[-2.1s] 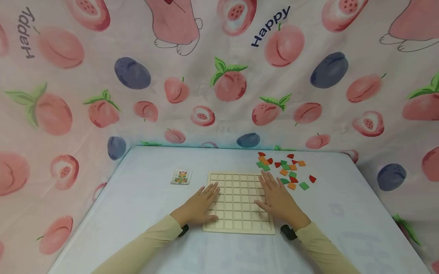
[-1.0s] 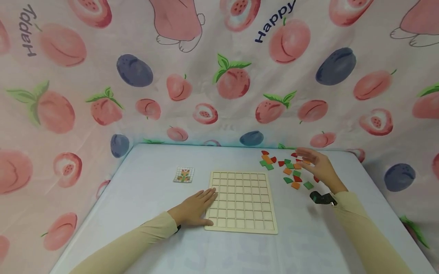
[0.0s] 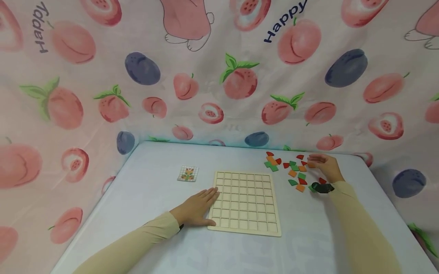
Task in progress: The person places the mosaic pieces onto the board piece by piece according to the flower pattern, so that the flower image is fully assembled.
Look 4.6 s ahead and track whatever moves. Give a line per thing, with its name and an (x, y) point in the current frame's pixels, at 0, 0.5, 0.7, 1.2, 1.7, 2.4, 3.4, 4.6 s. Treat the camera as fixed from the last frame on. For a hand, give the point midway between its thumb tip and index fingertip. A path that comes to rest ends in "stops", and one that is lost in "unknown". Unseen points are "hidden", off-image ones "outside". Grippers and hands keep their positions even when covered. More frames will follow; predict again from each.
right hand: (309, 158) (308, 162) (308, 162) (303, 162) (297, 163) (297, 164) stops

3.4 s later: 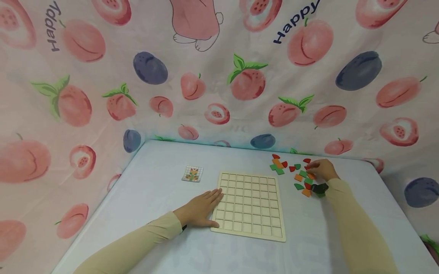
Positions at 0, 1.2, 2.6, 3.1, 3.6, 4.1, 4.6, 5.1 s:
red triangle mosaic piece: (307, 167) (307, 168) (306, 168) (307, 168) (308, 167) (298, 162) (281, 169) (261, 174)
right hand: (307, 169) (305, 170) (305, 169) (307, 170) (308, 169) (298, 164) (282, 170) (262, 176)

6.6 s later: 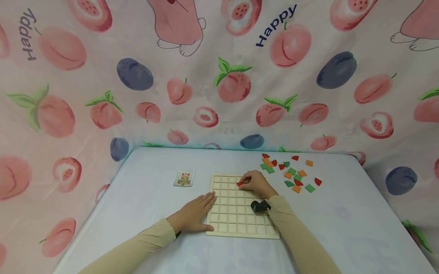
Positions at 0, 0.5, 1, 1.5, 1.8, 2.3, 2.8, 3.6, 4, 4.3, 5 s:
right hand: (240, 186) (241, 185) (246, 182) (268, 176) (283, 176) (313, 173) (329, 174) (330, 177) (326, 179) (320, 181) (318, 184)

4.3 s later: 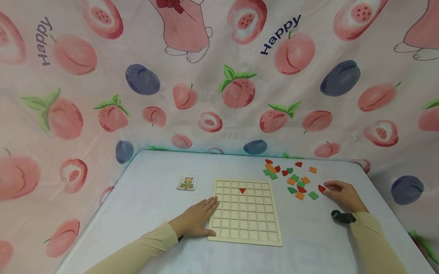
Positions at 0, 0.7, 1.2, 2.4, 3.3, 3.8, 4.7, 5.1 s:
red quarter-circle mosaic piece: (322, 189) (320, 189) (321, 189) (320, 189) (320, 191) (316, 188) (268, 186) (256, 188)
right hand: (324, 188) (322, 191) (322, 191) (319, 190) (321, 193) (318, 190) (269, 186) (258, 189)

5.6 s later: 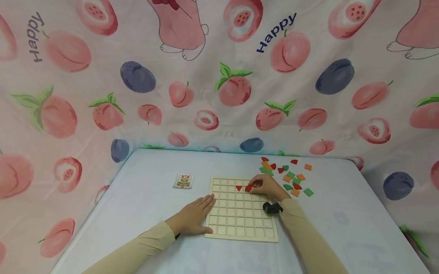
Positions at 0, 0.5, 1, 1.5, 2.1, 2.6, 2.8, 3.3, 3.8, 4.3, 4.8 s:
right hand: (250, 188) (249, 189) (250, 189) (249, 189) (251, 187) (270, 176) (281, 176) (295, 184) (296, 188) (300, 189) (300, 188)

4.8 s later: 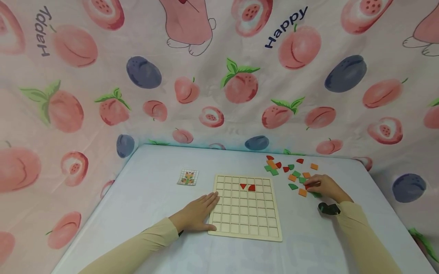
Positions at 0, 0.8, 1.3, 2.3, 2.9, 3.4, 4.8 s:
red quarter-circle mosaic piece: (308, 186) (310, 187) (310, 187) (302, 181) (268, 177) (246, 180) (235, 186)
right hand: (306, 188) (310, 189) (309, 189) (301, 183) (268, 179) (245, 181) (235, 185)

